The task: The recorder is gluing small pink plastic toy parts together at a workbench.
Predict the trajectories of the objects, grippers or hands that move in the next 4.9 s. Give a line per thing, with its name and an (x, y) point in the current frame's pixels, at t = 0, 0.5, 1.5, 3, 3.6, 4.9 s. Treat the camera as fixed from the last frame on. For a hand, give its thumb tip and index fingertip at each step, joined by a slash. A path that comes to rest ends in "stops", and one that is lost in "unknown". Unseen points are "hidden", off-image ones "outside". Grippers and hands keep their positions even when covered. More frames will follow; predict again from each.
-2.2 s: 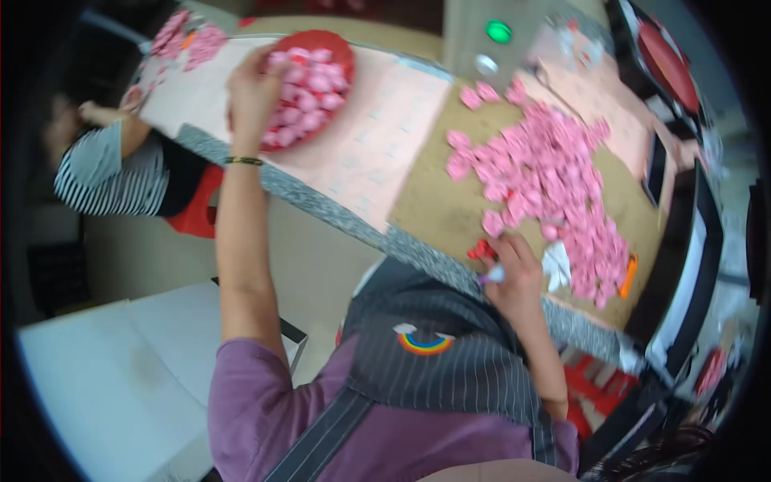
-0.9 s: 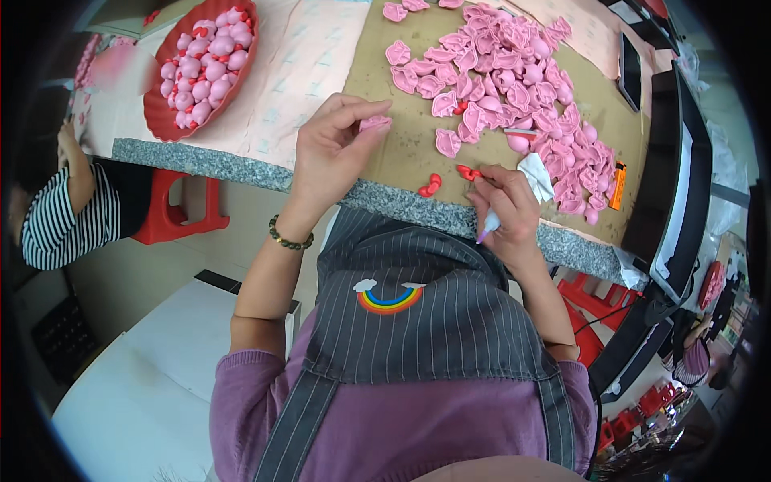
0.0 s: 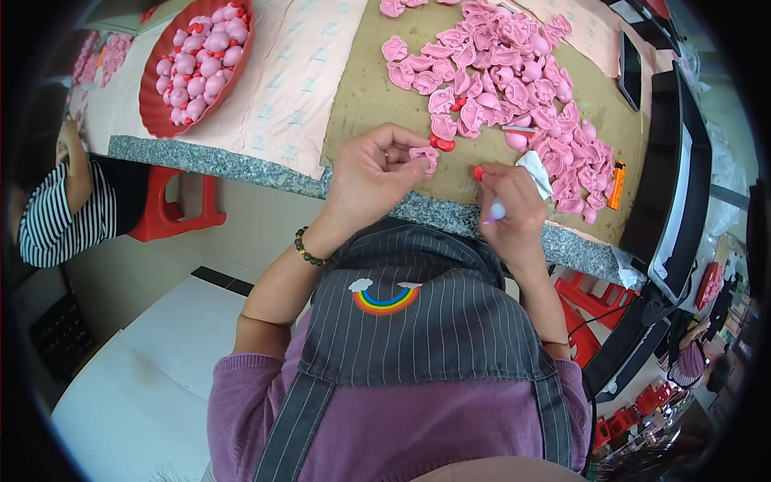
small glue bottle with purple nozzle: (496, 212) (500, 198) (507, 194) (500, 193) (495, 203) (522, 197)
hollow pink toy half-shell: (423, 159) (448, 173) (455, 178) (459, 173) (456, 184) (450, 165)
red plastic toy feet: (478, 174) (463, 171) (469, 172) (443, 176) (439, 180) (432, 157)
left hand: (427, 161)/(428, 142) (447, 180)/(454, 160) (451, 183)/(456, 165) (450, 187)/(454, 157) (446, 193)/(452, 174) (434, 168)/(448, 144)
right hand: (486, 188)/(486, 178) (465, 182)/(469, 167) (470, 180)/(470, 158) (465, 178)/(462, 160) (461, 191)/(458, 175) (499, 209)/(523, 182)

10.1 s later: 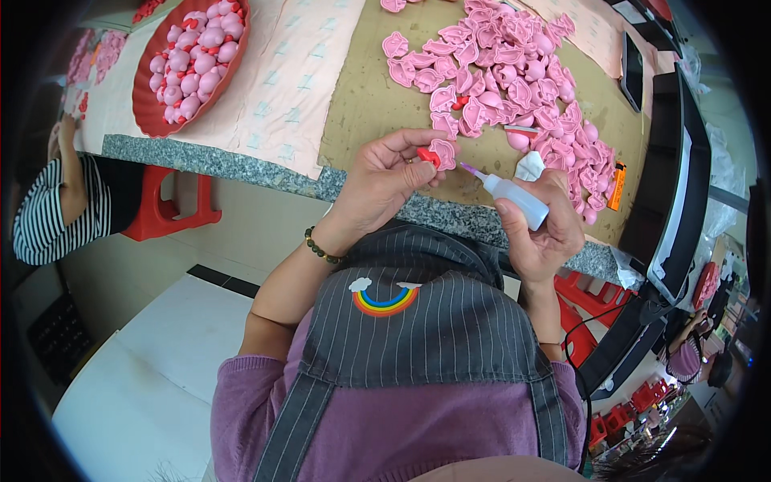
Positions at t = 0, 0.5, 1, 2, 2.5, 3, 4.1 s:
hollow pink toy half-shell: (442, 154) (440, 149) (441, 150) (438, 148) (440, 154) (441, 154) (394, 148)
red plastic toy feet: (428, 157) (426, 152) (428, 153) (424, 152) (426, 160) (427, 161) (381, 157)
left hand: (431, 166)/(444, 134) (428, 159)/(440, 130) (428, 161)/(442, 132) (423, 155)/(438, 128) (423, 168)/(439, 132) (426, 172)/(441, 134) (382, 162)/(392, 129)
right hand: (498, 201)/(518, 187) (502, 200)/(517, 186) (493, 207)/(509, 192) (503, 201)/(517, 189) (507, 204)/(517, 186) (494, 205)/(507, 191) (477, 177)/(482, 158)

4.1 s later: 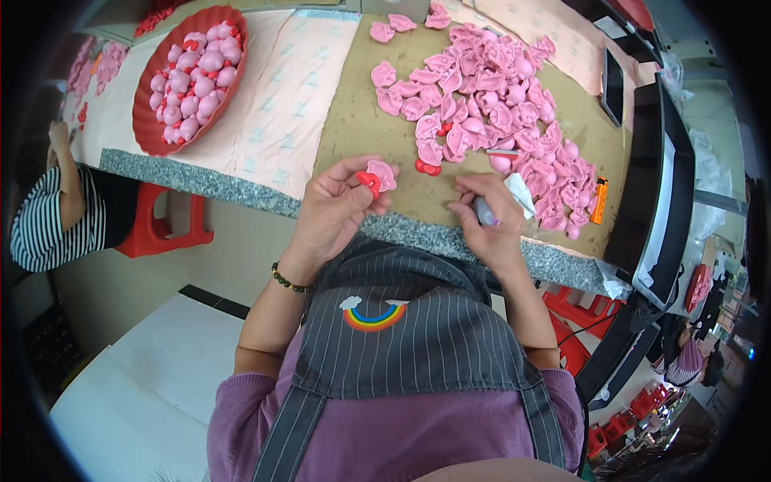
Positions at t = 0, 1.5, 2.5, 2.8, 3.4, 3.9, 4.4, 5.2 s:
small glue bottle with purple nozzle: (485, 212) (505, 225) (506, 221) (498, 230) (492, 238) (489, 238) (479, 232) (494, 251)
hollow pink toy half-shell: (381, 175) (438, 166) (445, 181) (447, 185) (450, 192) (450, 194) (445, 193) (457, 226)
red plastic toy feet: (369, 183) (426, 170) (434, 186) (443, 193) (446, 198) (446, 200) (442, 200) (468, 236)
rounded pink toy half-shell: hidden (464, 182) (480, 184) (467, 195) (461, 198) (459, 199) (452, 194) (465, 224)
left hand: (369, 188)/(379, 156) (418, 172)/(432, 148) (432, 190)/(447, 160) (440, 201)/(449, 168) (445, 207)/(455, 173) (445, 212)/(454, 179) (446, 210)/(450, 180) (454, 234)/(455, 216)
right hand: (460, 199)/(464, 181) (468, 197)/(473, 188) (476, 198)/(488, 180) (469, 205)/(478, 186) (467, 208)/(473, 191) (464, 208)/(470, 192) (456, 206)/(459, 185) (448, 244)/(471, 214)

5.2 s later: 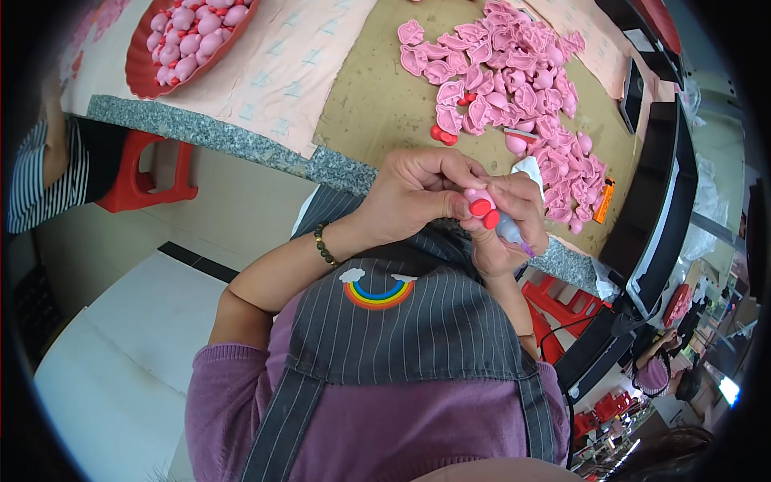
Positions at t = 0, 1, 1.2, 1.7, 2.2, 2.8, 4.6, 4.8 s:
small glue bottle with purple nozzle: (511, 233) (498, 197) (488, 200) (487, 202) (494, 188) (490, 194) (455, 207) (455, 206)
hollow pink toy half-shell: (475, 201) (456, 173) (449, 173) (448, 174) (457, 161) (456, 172) (437, 175) (438, 174)
red plastic toy feet: (484, 213) (459, 157) (449, 163) (448, 163) (462, 160) hidden hidden hidden
rounded pink toy half-shell: (483, 200) (467, 176) (459, 178) (458, 178) (465, 164) (460, 176) (442, 177) (443, 177)
left hand: (470, 208)/(473, 190) (441, 168)/(470, 134) (435, 172)/(459, 142) (432, 169)/(457, 141) (457, 170)/(465, 132) (439, 174)/(453, 158) (438, 180)/(445, 165) (438, 180)/(444, 165)
right hand: (463, 218)/(491, 190) (436, 187)/(475, 151) (440, 182)/(471, 156) (439, 182)/(471, 156) (457, 175)/(472, 143) (441, 192)/(463, 158) (418, 195)/(447, 181) (421, 193)/(447, 179)

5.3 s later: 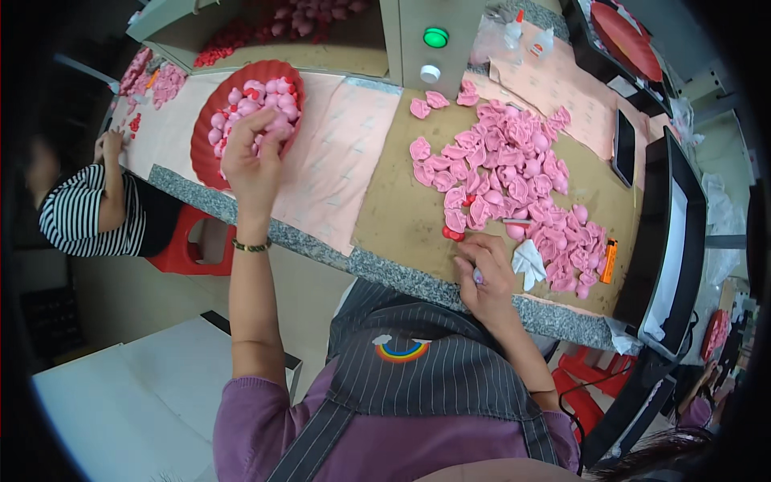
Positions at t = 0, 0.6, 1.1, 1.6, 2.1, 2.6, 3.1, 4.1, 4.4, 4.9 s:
small glue bottle with purple nozzle: (478, 276) (470, 271) (508, 259) (502, 267) (502, 266) (498, 273) (496, 272) (503, 271) (508, 266) (503, 290)
red plastic toy feet: (453, 234) (457, 249) (473, 240) (471, 248) (463, 250) (461, 251) (460, 254) (455, 251) (449, 240) (433, 240)
hollow pink toy half-shell: (420, 108) (428, 115) (445, 219) (450, 238) (446, 242) (456, 239) (461, 247) (469, 254) (464, 243) (447, 245)
left hand: (277, 131)/(272, 114) (430, 114)/(424, 103) (432, 226)/(436, 211) (450, 241)/(456, 224) (451, 241)/(456, 231) (454, 238)/(455, 228) (460, 255)/(466, 244) (460, 264)/(464, 222) (457, 252)/(458, 208) (440, 251)/(449, 222)
right hand: (465, 258)/(466, 248) (465, 253)/(464, 243) (478, 247)/(483, 232) (479, 254)/(483, 236) (472, 254)/(478, 241) (468, 255)/(475, 247) (466, 258)/(474, 239) (472, 261)/(473, 248) (477, 256)/(483, 237) (478, 281)/(489, 266)

